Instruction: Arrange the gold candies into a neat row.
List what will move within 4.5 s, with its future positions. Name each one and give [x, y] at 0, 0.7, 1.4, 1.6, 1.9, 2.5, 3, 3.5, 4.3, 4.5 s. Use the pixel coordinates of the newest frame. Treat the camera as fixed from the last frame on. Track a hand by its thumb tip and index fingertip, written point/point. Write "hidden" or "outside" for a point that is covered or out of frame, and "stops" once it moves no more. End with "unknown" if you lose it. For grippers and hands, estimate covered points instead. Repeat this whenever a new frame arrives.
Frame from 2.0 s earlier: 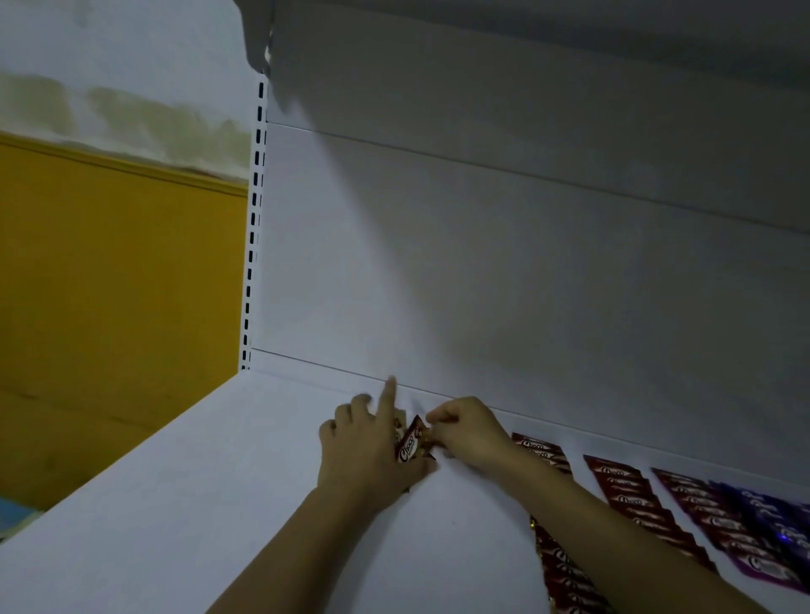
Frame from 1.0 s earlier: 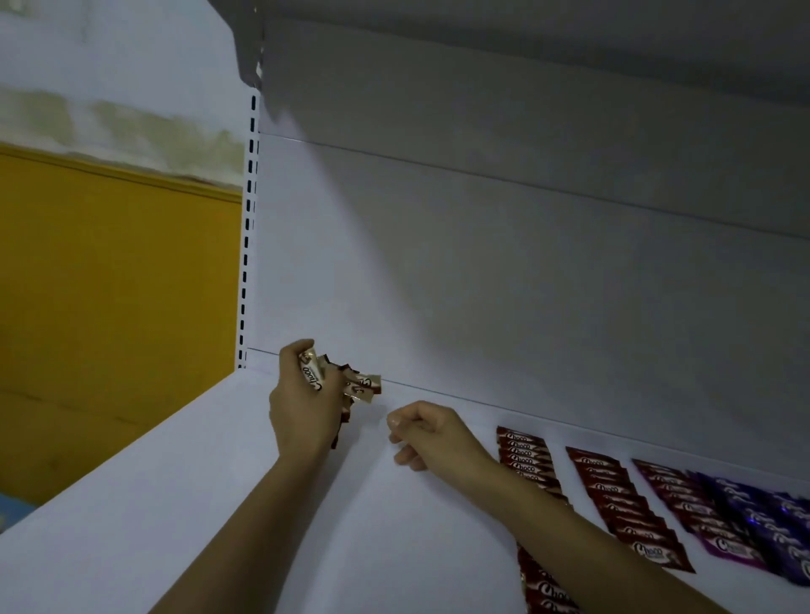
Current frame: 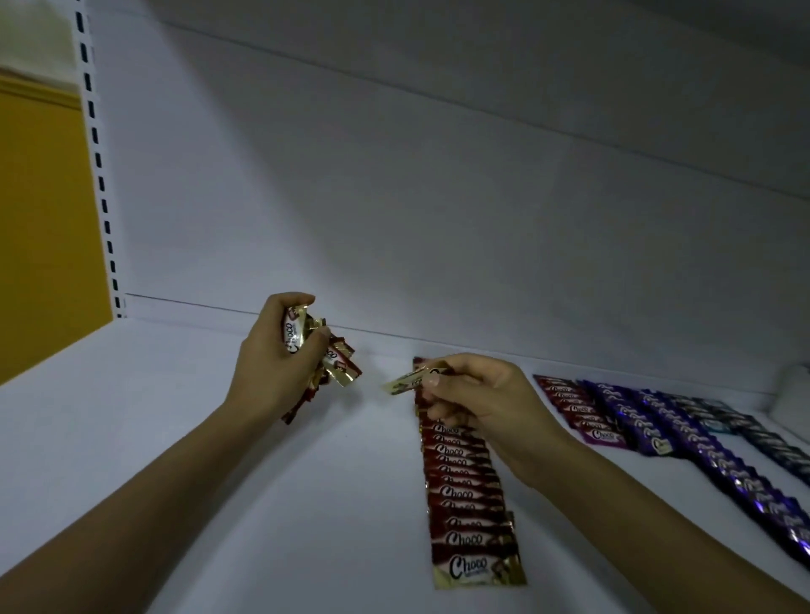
bunch of gold Choco candies: [316, 352] [385, 392] [378, 385] [381, 382] [374, 380] [378, 386] [382, 388] [389, 391] [389, 404] [383, 404]
gold and red Choco candy: [415, 377] [492, 589] [479, 596] [479, 588] stops
gold and red Choco candy: hidden hidden hidden hidden [402, 405] [471, 473] outside outside stops
gold and red Choco candy: hidden hidden hidden hidden hidden hidden hidden hidden [422, 405] [455, 408]
left hand: [323, 325]/[314, 298] [400, 368]/[397, 332] [392, 360]/[390, 321] [399, 357]/[396, 316] [405, 360]/[392, 310] [409, 376]/[400, 329] [413, 381]/[400, 329] [421, 383]/[408, 333] [434, 411]/[429, 347] [419, 411]/[420, 354]
right hand: [425, 381]/[417, 376] [494, 583]/[478, 566] [472, 566]/[483, 566] [432, 470]/[435, 456] [397, 409]/[411, 385] [485, 468]/[482, 477] [492, 604]/[488, 601] [449, 473]/[455, 460] [434, 402]/[429, 388] [462, 405]/[461, 399]

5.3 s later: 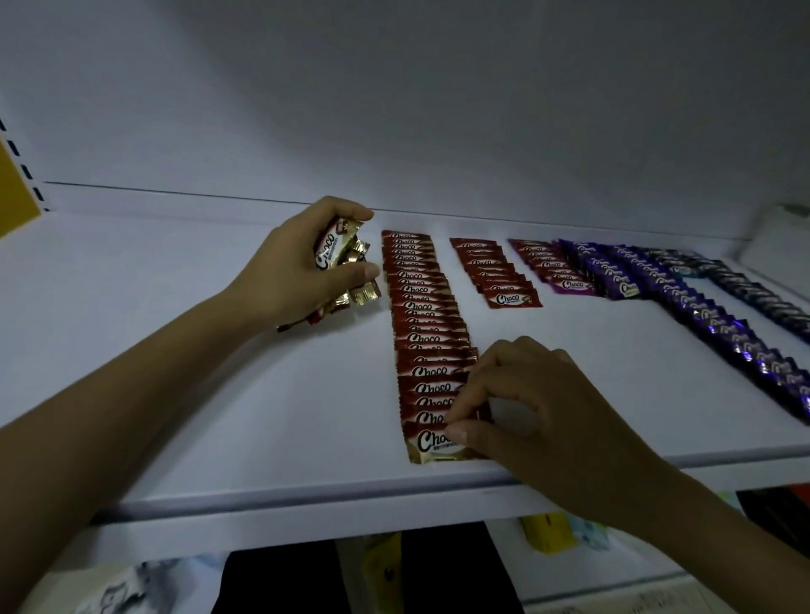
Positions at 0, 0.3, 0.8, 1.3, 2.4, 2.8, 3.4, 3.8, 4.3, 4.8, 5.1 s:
bunch of gold Choco candies: [343, 263] [344, 261] [344, 258] [287, 230] [238, 224] [241, 223] [257, 231] [261, 232] [281, 228] [281, 241] [278, 241]
gold and red Choco candy: hidden hidden hidden [331, 217] [293, 278] [283, 277] [343, 234] [349, 233] [346, 225] stops
gold and red Choco candy: hidden hidden hidden hidden hidden hidden hidden hidden [275, 208] [338, 228] [351, 229]
left hand: [376, 262]/[372, 209] [378, 260]/[371, 209] [377, 255]/[369, 202] [316, 205]/[308, 160] [252, 196]/[231, 165] [253, 194]/[233, 165] [270, 206]/[255, 181] [274, 209]/[259, 182] [301, 219]/[237, 130] [293, 217]/[291, 200] [289, 219]/[287, 204]
right hand: [440, 435]/[449, 429] [435, 435]/[449, 432] [442, 411]/[448, 412] [342, 222]/[337, 216] [310, 267]/[300, 269] [284, 273]/[293, 282] [360, 211]/[348, 216] [368, 221]/[356, 230] [285, 177]/[298, 202] [343, 217]/[344, 209] [359, 222]/[356, 218]

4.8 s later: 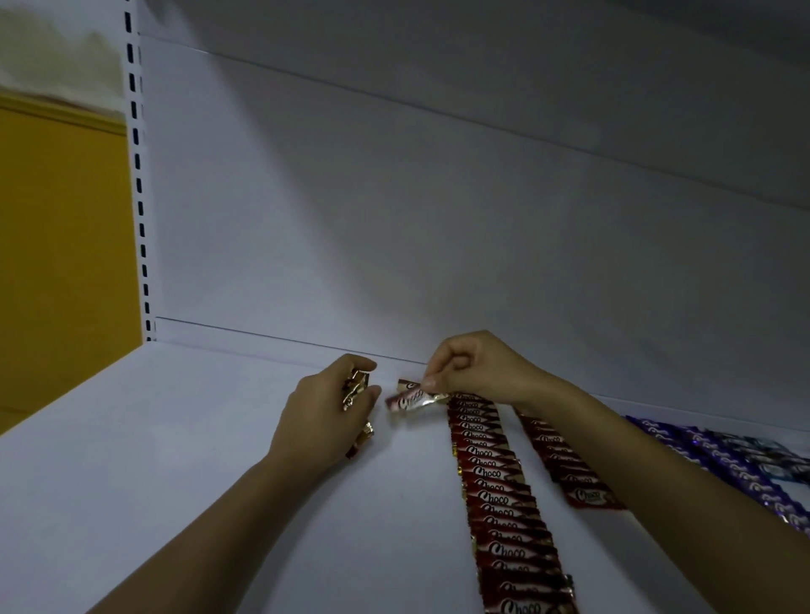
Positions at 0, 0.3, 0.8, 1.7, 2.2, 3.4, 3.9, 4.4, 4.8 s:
bunch of gold Choco candies: [357, 403] [354, 402] [358, 405] [332, 415] [354, 395] [354, 395] [355, 394] stops
gold and red Choco candy: hidden hidden hidden [343, 393] [385, 363] [412, 398] stops
left hand: [373, 381]/[372, 363] [368, 381]/[368, 365] [375, 385]/[373, 363] [330, 347]/[346, 352] [376, 389]/[363, 342] [358, 388]/[376, 391] [359, 389]/[376, 391] [358, 390]/[376, 392] [369, 387]/[373, 355]
right hand: [422, 387]/[423, 379] [428, 382]/[425, 378] [427, 380]/[424, 379] [332, 399]/[347, 385] [409, 351]/[403, 357] [414, 389]/[412, 381] [419, 391]/[416, 382] [415, 391]/[417, 380] [372, 360]/[384, 384]

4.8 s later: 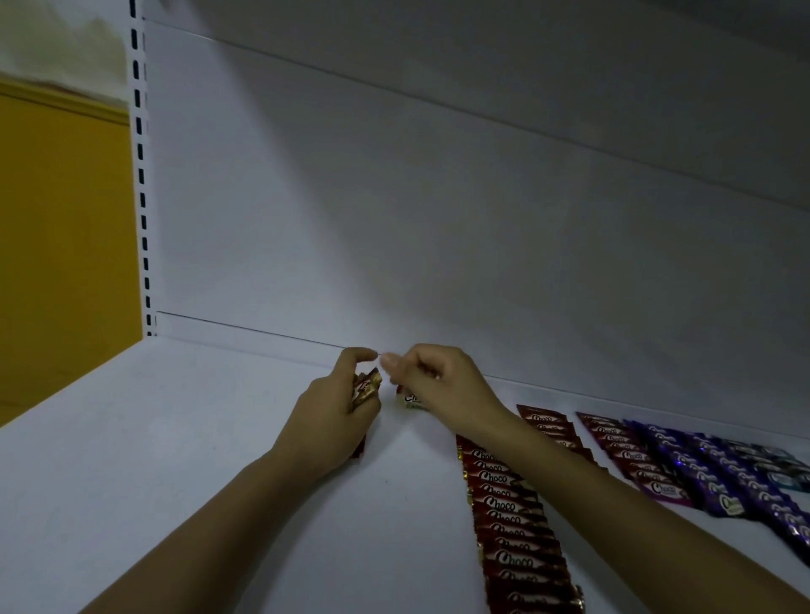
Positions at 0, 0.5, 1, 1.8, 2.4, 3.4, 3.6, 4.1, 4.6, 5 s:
bunch of gold Choco candies: [364, 395] [350, 403] [347, 395] [336, 398] [310, 376] [359, 390] [359, 386] [352, 378] [356, 380] [364, 383]
gold and red Choco candy: [367, 384] [395, 391] [416, 412] hidden hidden [413, 402] stops
gold and red Choco candy: hidden hidden hidden [347, 392] [396, 381] [417, 411] stops
gold and red Choco candy: hidden hidden hidden hidden hidden hidden hidden [376, 388] [384, 388] [427, 394]
left hand: [373, 388]/[378, 354] [355, 379]/[364, 361] [343, 370]/[353, 356] [353, 359]/[343, 341] [314, 359]/[332, 331] [365, 397]/[360, 382] [367, 388]/[368, 372] [364, 373]/[367, 342] [364, 377]/[379, 336] [360, 379]/[387, 375]
right hand: [378, 361]/[389, 385] [410, 375]/[401, 362] [427, 407]/[424, 406] [345, 400]/[363, 416] [406, 397]/[400, 394] [430, 393]/[425, 400] [426, 396]/[422, 401] [396, 386]/[390, 384] [396, 393]/[396, 399] [437, 383]/[430, 388]

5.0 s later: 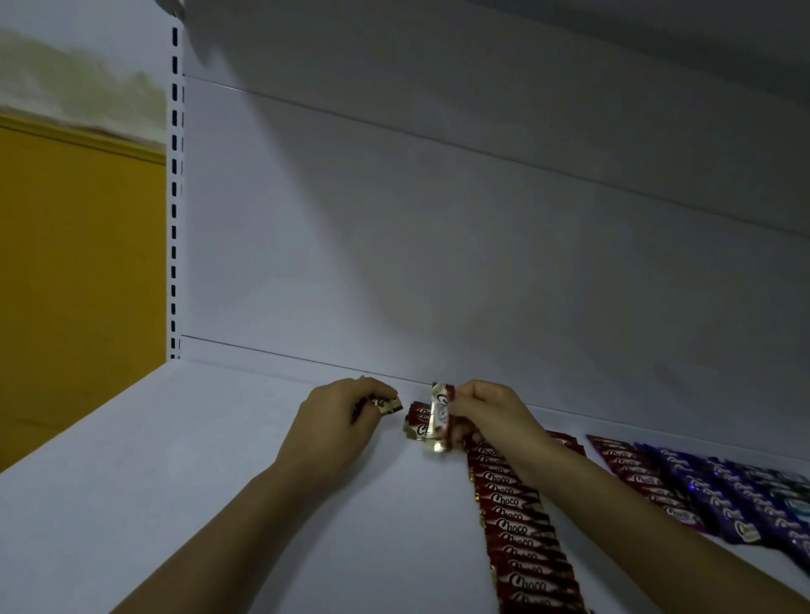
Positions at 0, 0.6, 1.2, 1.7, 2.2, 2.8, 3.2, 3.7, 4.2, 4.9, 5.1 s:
bunch of gold Choco candies: [378, 405] [371, 393] [371, 415] [392, 408] [363, 385] [363, 384] [361, 384] [393, 417] hidden hidden hidden
gold and red Choco candy: [439, 417] [431, 440] stops
gold and red Choco candy: hidden [382, 393] [410, 397] [437, 424] [432, 456] [433, 454] [432, 454] [437, 450] stops
gold and red Choco candy: hidden hidden hidden hidden hidden hidden hidden [407, 417] [423, 390] [434, 455] [437, 456]
gold and red Choco candy: hidden hidden hidden hidden hidden hidden hidden hidden [375, 404] [376, 422] [389, 421]
left hand: [375, 401]/[400, 398] [367, 392]/[373, 345] [393, 413]/[396, 390] [402, 409]/[403, 407] [375, 377]/[379, 388] [376, 376]/[381, 377] [376, 376]/[379, 370] [421, 427]/[419, 375] [408, 401]/[405, 413] [372, 393]/[382, 389] [384, 399]/[381, 398]
right hand: [448, 405]/[442, 411] [425, 424]/[426, 431] [419, 377]/[413, 377] [420, 413]/[413, 420] [422, 447]/[423, 443] [424, 454]/[428, 431] [426, 456]/[429, 446] [413, 398]/[409, 399] [418, 399]/[415, 405] [428, 440]/[427, 442] [431, 437]/[431, 444]

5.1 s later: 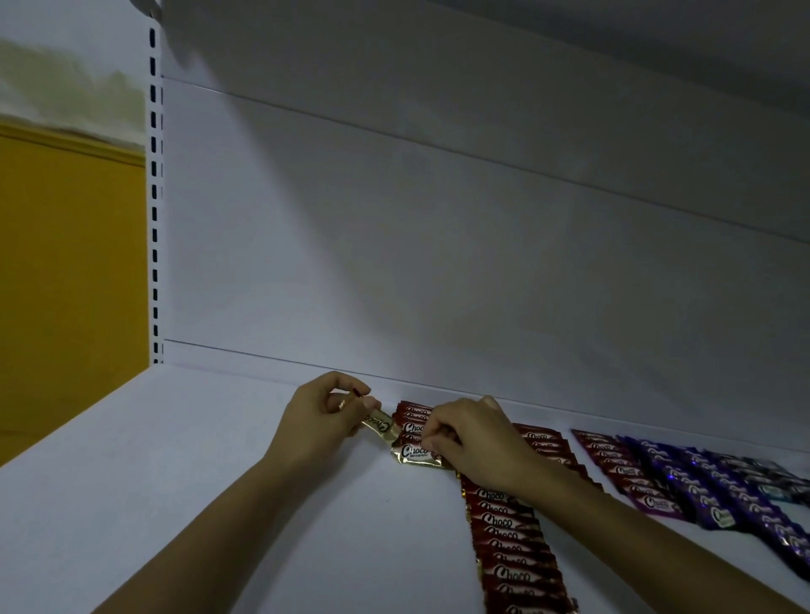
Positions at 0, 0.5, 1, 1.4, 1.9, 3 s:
gold and red Choco candy: [376, 420] [391, 421] [397, 401] [422, 455] [422, 467] [425, 466]
left hand: [371, 398]/[367, 398] [375, 401]/[380, 398] [387, 396]/[396, 385] [359, 397]/[365, 401] [382, 431]/[377, 421] [398, 435]/[390, 410]
right hand: [418, 435]/[418, 442] [427, 406]/[423, 411] [398, 400]/[388, 388] [421, 450]/[413, 440] [416, 457]/[412, 451] [465, 415]/[445, 413]

